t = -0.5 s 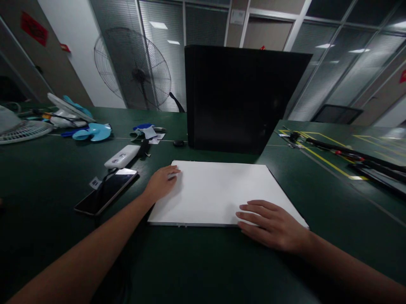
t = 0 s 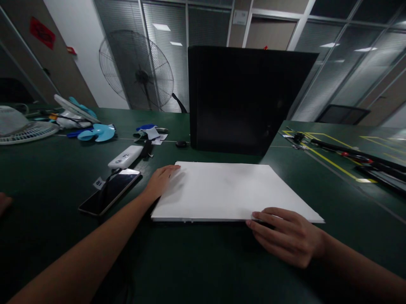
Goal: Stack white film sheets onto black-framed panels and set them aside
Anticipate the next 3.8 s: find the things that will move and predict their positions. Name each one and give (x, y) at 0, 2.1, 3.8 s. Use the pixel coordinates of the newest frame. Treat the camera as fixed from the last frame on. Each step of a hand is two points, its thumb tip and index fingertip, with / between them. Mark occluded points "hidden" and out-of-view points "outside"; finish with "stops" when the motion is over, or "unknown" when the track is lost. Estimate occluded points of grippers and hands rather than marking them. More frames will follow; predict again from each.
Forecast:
black-framed panel: (227, 193) (357, 211) hidden
opaque white sheet: (227, 190) (349, 185) (367, 179)
left hand: (173, 168)/(180, 169) (191, 185)/(192, 176) (187, 174)/(188, 170)
right hand: (263, 240)/(256, 236) outside unknown

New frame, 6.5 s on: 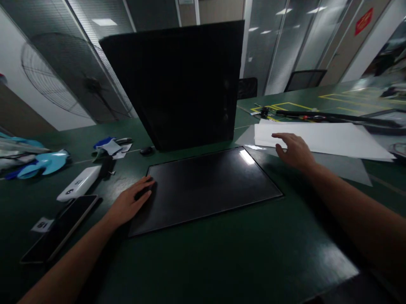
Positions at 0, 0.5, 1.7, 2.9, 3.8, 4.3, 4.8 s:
translucent film sheet: hidden (317, 157) (323, 151) (207, 182) (204, 182) (200, 183) (200, 183)
left hand: (152, 192)/(154, 183) (148, 191)/(151, 185) (144, 192)/(143, 183) (153, 202)/(151, 185) (147, 194)/(148, 187) stops
right hand: (276, 140)/(274, 133) (272, 150)/(279, 145) (276, 142)/(276, 142) (234, 177)/(231, 174) (251, 160)/(252, 159) (265, 152)/(267, 144) (271, 150)/(273, 149)

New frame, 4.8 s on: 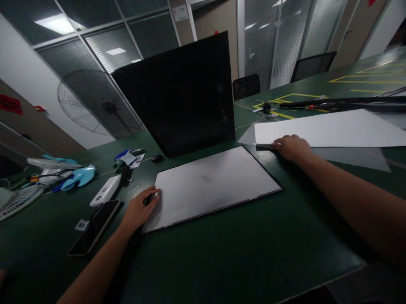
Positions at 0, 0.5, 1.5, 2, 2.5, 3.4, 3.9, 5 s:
opaque white sheet: (327, 130) (325, 131) (243, 175) (219, 183) (215, 184) (208, 184) stops
translucent film sheet: hidden hidden (320, 133) (320, 133) (320, 133) (320, 133) (320, 133) (274, 167)
right hand: (273, 144)/(276, 143) (292, 127)/(293, 127) (254, 156)/(259, 154) (233, 176)/(232, 168) (232, 178)/(228, 164) (244, 165)/(243, 158) (266, 149)/(269, 137) (229, 183)/(227, 178)

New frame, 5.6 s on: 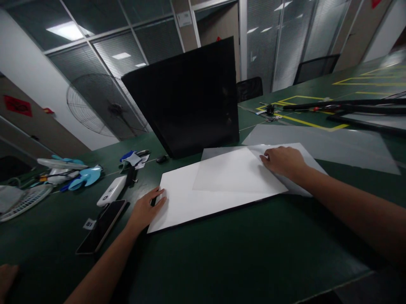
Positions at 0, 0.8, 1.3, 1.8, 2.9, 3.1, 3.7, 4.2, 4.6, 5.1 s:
translucent film sheet: (254, 170) (224, 175) (213, 186) (212, 185) (212, 186) (212, 186) (212, 186) (212, 186) hidden hidden
glossy clear film sheet: (320, 144) (320, 144) (320, 144) (320, 144) (324, 146) (312, 143) (225, 171) (228, 179) (217, 177) (212, 181)
right hand: (261, 157)/(267, 159) (254, 163)/(253, 159) (246, 173)/(242, 164) (247, 171)/(241, 162) (266, 140)/(268, 136) (266, 138)/(267, 128) (216, 202)/(210, 182) (229, 176)/(229, 174) (220, 196)/(217, 176) (223, 216)/(212, 192)

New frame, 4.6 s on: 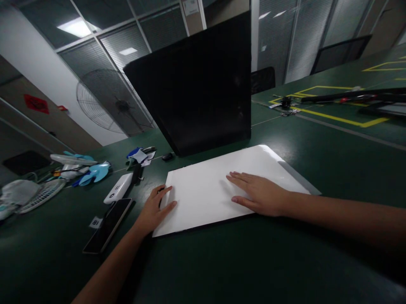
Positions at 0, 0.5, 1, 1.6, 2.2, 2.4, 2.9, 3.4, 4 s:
opaque white sheet: (224, 187) (224, 187) (224, 187) (224, 187) (224, 187) (224, 187) (224, 187) (223, 184) (221, 175)
glossy clear film sheet: (232, 184) (224, 186) (224, 186) (223, 187) (222, 187) (222, 187) (222, 187) (223, 184) (221, 175)
left hand: (175, 201)/(172, 189) (167, 199)/(172, 190) (169, 196)/(170, 192) (171, 198)/(170, 190) (172, 198)/(170, 190) (172, 198)/(170, 189) (169, 197)/(170, 190) (161, 195)/(167, 188) (164, 199)/(166, 185)
right hand: (232, 202)/(227, 178) (236, 227)/(222, 196) (238, 228)/(219, 197) (240, 236)/(219, 196) (239, 231)/(219, 196) (236, 227)/(220, 199) (236, 223)/(232, 217) (241, 227)/(238, 221) (248, 207)/(239, 202)

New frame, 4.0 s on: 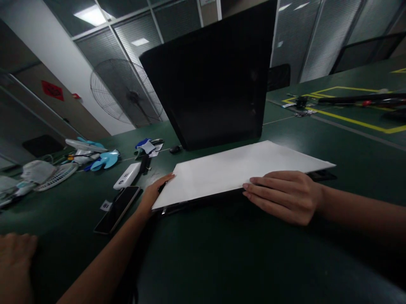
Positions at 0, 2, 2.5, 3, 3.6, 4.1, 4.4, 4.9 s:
black-framed panel: (233, 176) (396, 144) (397, 104) (337, 131) (222, 182) stops
opaque white sheet: (232, 170) (401, 135) (398, 142) (395, 150) stops
glossy clear film sheet: (232, 170) (399, 135) (393, 142) (387, 149) stops
left hand: (171, 190)/(173, 176) (171, 183)/(171, 176) (170, 183)/(171, 176) (170, 181)/(171, 175) (177, 189)/(180, 180) (180, 194)/(182, 182) stops
right hand: (259, 202)/(249, 197) (390, 150)/(365, 142) outside unknown

